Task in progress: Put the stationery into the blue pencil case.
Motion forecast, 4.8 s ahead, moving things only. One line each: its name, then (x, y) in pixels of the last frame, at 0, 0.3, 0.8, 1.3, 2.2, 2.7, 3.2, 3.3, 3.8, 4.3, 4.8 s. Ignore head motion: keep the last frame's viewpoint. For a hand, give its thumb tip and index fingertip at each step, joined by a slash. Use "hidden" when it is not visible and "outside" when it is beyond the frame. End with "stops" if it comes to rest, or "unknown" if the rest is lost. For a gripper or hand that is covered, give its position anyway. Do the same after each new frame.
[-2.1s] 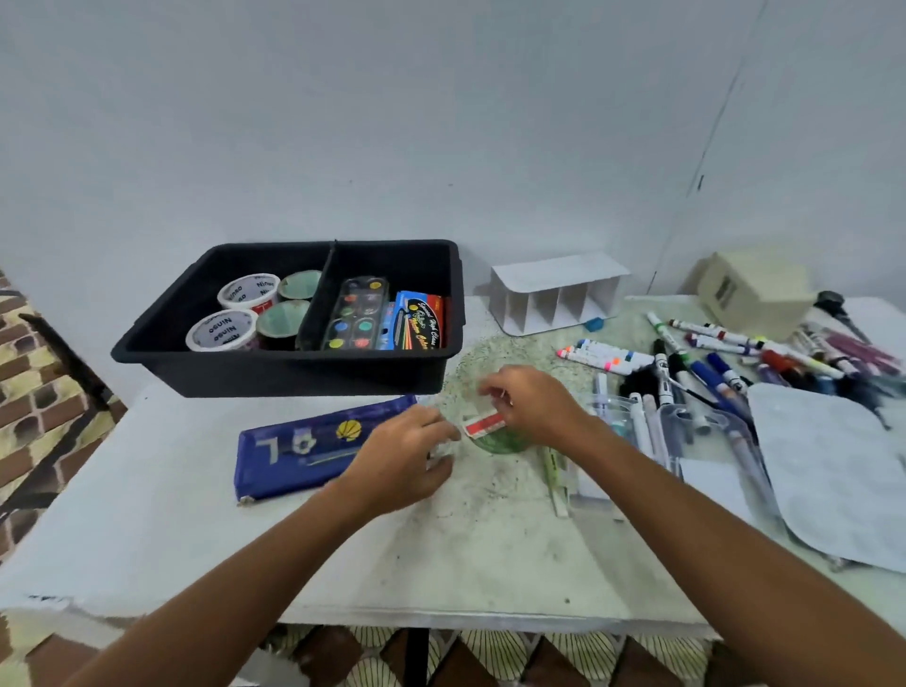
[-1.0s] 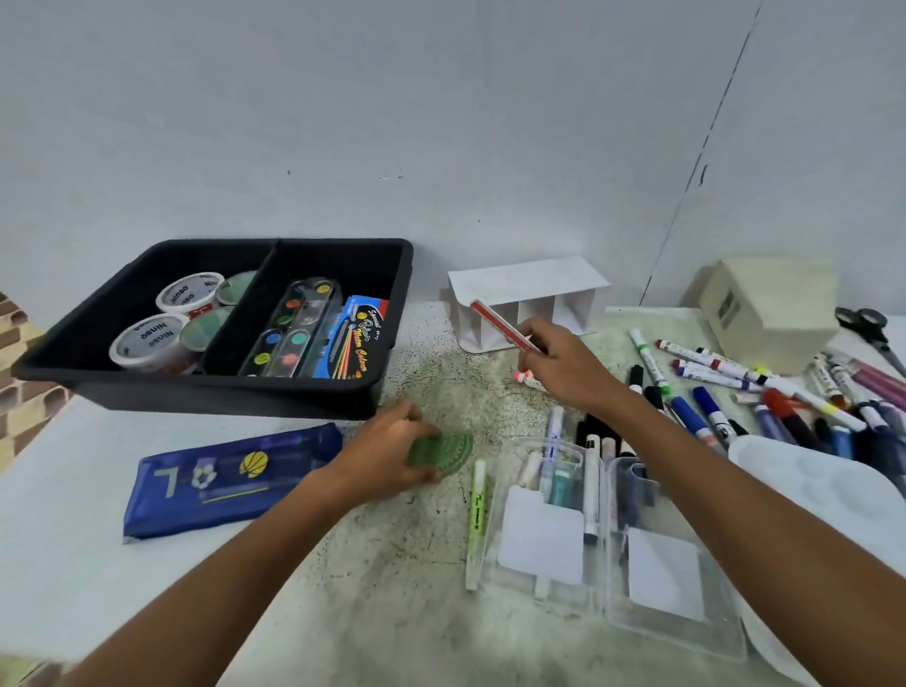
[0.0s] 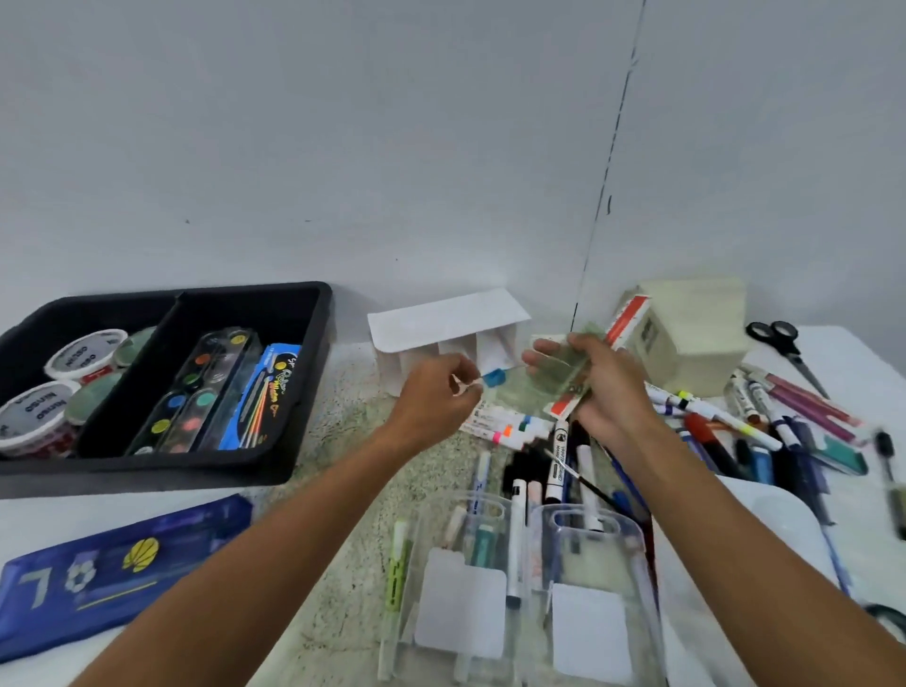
red and white ruler: (599, 354) (653, 370) (622, 377) (574, 396) (193, 520) (109, 562) outside outside (87, 565) hidden hidden
green transparent protractor: (549, 374) (624, 387) (615, 402) (565, 420) (168, 578) (73, 628) outside hidden hidden hidden hidden
small blue sharpener: (494, 378) (501, 375) (545, 360) (548, 392) (179, 509) (93, 560) (7, 596) (51, 594) hidden hidden hidden
blue pencil case: (116, 569) (116, 569) (116, 569) (116, 569) (160, 558) (141, 561) (149, 574) (147, 562) (118, 562) (128, 550) (152, 554)
left hand: (479, 381)/(479, 373) (492, 373)/(490, 367) (547, 365)/(540, 357) (521, 388)/(512, 381) (49, 651)/(58, 584) (28, 622)/(43, 598) (47, 620)/(49, 548) (46, 631)/(55, 544) (25, 643)/(50, 539) (37, 592)/(40, 533) (45, 645)/(79, 600)
right hand: (561, 338)/(563, 340) (618, 358)/(617, 346) (584, 355)/(580, 359) (543, 385)/(540, 374) (155, 539)/(166, 511) (62, 600)/(77, 569) outside (16, 620)/(5, 612) (112, 557)/(107, 520) (186, 585)/(122, 498) (199, 597)/(223, 574)

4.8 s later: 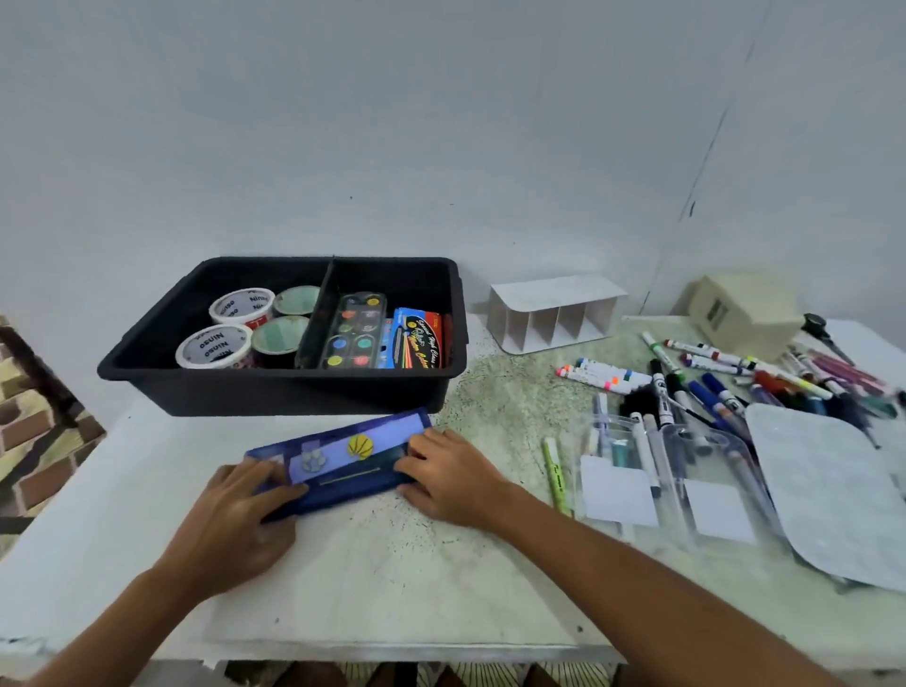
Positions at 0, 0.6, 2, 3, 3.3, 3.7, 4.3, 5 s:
transparent hinged storage box: (662, 482) (659, 486) (561, 438) (536, 448) (533, 443) (530, 442) (549, 448) (537, 444)
small black item: hidden hidden hidden hidden hidden (651, 390) (618, 412) (392, 461)
left hand: (294, 511)/(296, 488) (552, 520)/(546, 471) (544, 487)/(567, 389) (657, 470)/(623, 405) (646, 475)/(624, 409) (646, 473)/(624, 409) (601, 439)/(567, 407) (295, 525)/(299, 484)
right hand: (402, 485)/(408, 475) (579, 476)/(571, 438) (610, 486)/(574, 390) (703, 402)/(695, 396) (671, 398)/(665, 379) (647, 386)/(646, 373) (613, 412)/(602, 391) (380, 466)/(373, 442)

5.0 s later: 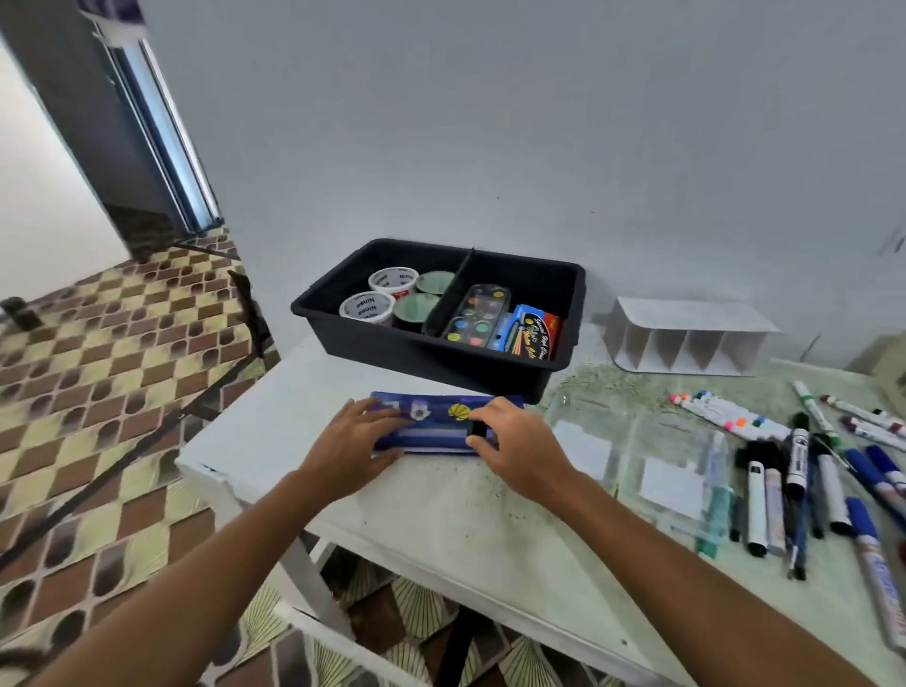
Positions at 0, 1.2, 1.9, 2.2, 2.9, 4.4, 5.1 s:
blue pencil case: (442, 422) (433, 415) (430, 418) (421, 428) (434, 426) (412, 411) (392, 414)
small black item: (478, 428) (440, 417) hidden hidden hidden hidden hidden
left hand: (392, 458)/(402, 428) (396, 428)/(414, 370) (359, 398)/(363, 388) (355, 402)/(363, 393) (356, 401)/(365, 393) (326, 391)/(339, 387) (306, 398)/(315, 392)
right hand: (467, 428)/(466, 408) (459, 424)/(456, 402) (414, 366)/(400, 368) (345, 382)/(361, 386) (374, 390)/(355, 386) (427, 374)/(444, 373) (466, 368)/(475, 378)

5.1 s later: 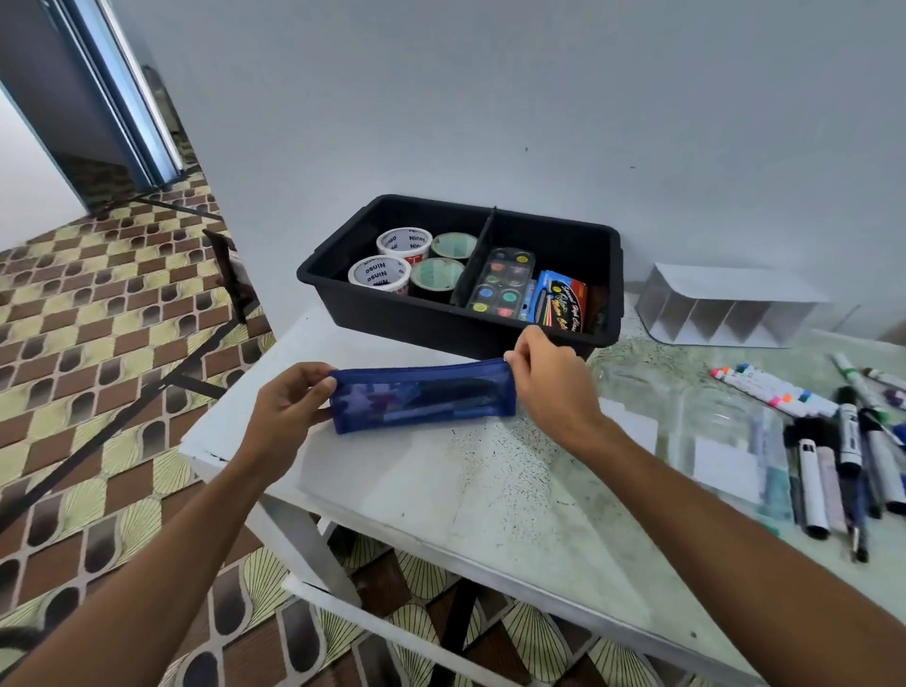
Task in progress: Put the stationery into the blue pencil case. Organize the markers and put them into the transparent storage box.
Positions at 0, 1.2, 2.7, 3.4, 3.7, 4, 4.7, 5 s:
blue pencil case: (423, 395) (535, 354) (566, 297) stops
transparent hinged storage box: (677, 432) (677, 432) (677, 432) (684, 433) (699, 443) (635, 442) (498, 458) (529, 441)
left hand: (328, 380)/(338, 372) (535, 378)/(513, 299) (607, 321)/(611, 293) (642, 471)/(637, 445) (659, 478)/(640, 459) (585, 482)/(587, 462) (465, 492)/(464, 456) (585, 482)/(578, 450)
right hand: (511, 345)/(520, 357) (561, 361)/(554, 298) (651, 314)/(637, 302) (726, 507)/(714, 467) (766, 512)/(732, 487) (701, 512)/(676, 484) (558, 489)/(537, 451) (665, 463)/(646, 425)

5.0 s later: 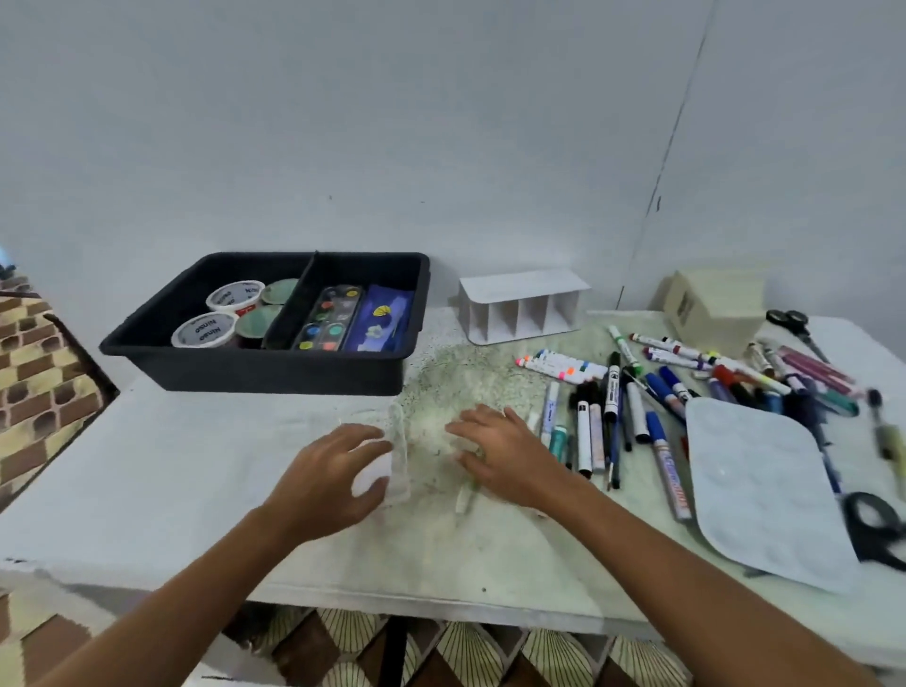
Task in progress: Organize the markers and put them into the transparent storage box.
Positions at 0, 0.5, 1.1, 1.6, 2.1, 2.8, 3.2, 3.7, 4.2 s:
white marker with blue tip: (573, 361) (573, 361) (576, 358) (639, 333) (629, 350) (619, 334) (627, 344) (610, 338) (616, 346)
white marker with green tip: hidden (571, 362) (571, 362) (581, 365) (577, 366) (599, 339) (606, 347) (593, 344) (602, 350)
white marker with orange tip: (553, 367) (553, 367) (553, 367) (553, 367) (553, 367) (553, 367) (562, 351) (587, 336) (593, 346)
left hand: (387, 480)/(389, 454) (543, 378)/(550, 359) (553, 364)/(557, 357) (571, 360)/(574, 354) (565, 361)/(568, 359) (578, 341)/(579, 334) (565, 350)/(563, 351) (596, 319)/(586, 324) (543, 359)/(543, 356)
right hand: (459, 446)/(446, 417) (614, 379)/(601, 371) (591, 365)/(596, 361) (635, 305)/(641, 306) (621, 332)/(615, 324) (614, 317)/(612, 310) (623, 325)/(619, 319) (604, 317)/(601, 313) (606, 329)/(604, 322)

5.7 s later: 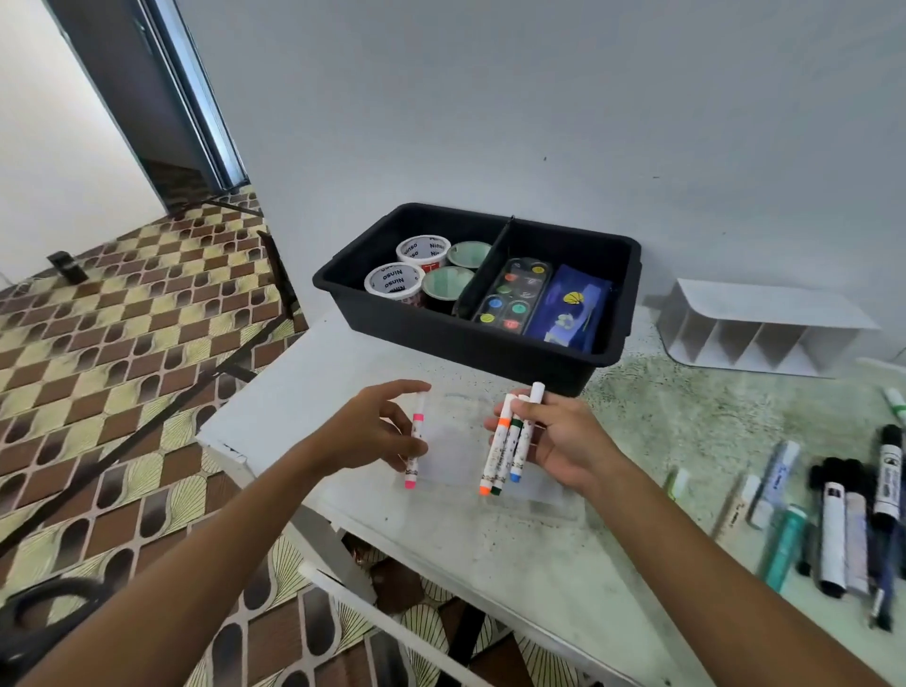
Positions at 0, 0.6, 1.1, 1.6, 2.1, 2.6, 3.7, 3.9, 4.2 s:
white marker with blue tip: (527, 432) (493, 431) (495, 437) (493, 439) (492, 439) (479, 413) (489, 431) (482, 423) (482, 419)
white marker with green tip: (507, 452) (474, 451) (479, 458) (481, 462) (480, 464) (461, 436) (468, 448) (456, 441) (441, 441)
white marker with orange tip: (497, 445) (462, 443) (468, 452) (469, 457) (469, 456) (447, 431) (421, 460) (417, 468) (417, 468)
white marker with pink tip: (415, 443) (411, 452) (415, 444) (410, 448) (411, 452) (404, 463) stops
left hand: (427, 443)/(433, 389) (421, 435)/(430, 408) (431, 426)/(434, 398) (427, 427)/(429, 395) (428, 436)/(428, 408) (456, 426)/(452, 382) (443, 442)/(438, 409) (467, 431)/(447, 419) (444, 436)/(450, 393)
right hand: (509, 408)/(504, 399) (478, 409)/(473, 401) (479, 418)/(473, 410) (475, 421)/(469, 413) (476, 423)/(470, 415) (466, 390)/(461, 385) (472, 409)/(469, 405) (467, 398)/(462, 396) (466, 393)/(459, 392)

